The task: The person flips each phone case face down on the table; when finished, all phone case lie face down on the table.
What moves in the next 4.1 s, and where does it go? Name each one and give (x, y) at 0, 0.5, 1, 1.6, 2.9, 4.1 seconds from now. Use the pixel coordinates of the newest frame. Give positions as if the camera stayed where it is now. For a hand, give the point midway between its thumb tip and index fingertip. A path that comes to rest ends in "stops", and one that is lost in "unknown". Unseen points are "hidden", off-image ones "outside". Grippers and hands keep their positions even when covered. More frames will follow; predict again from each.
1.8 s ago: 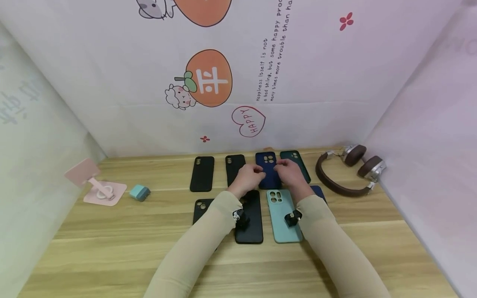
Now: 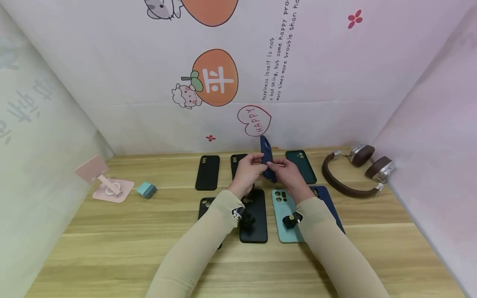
dark green phone case: (301, 166) (301, 166) (301, 166) (301, 166) (302, 166) (295, 157)
left hand: (271, 160) (267, 164) (267, 165) (271, 166) (307, 173) (297, 163)
right hand: (275, 161) (279, 164) (280, 166) (285, 164) (314, 163) (305, 162)

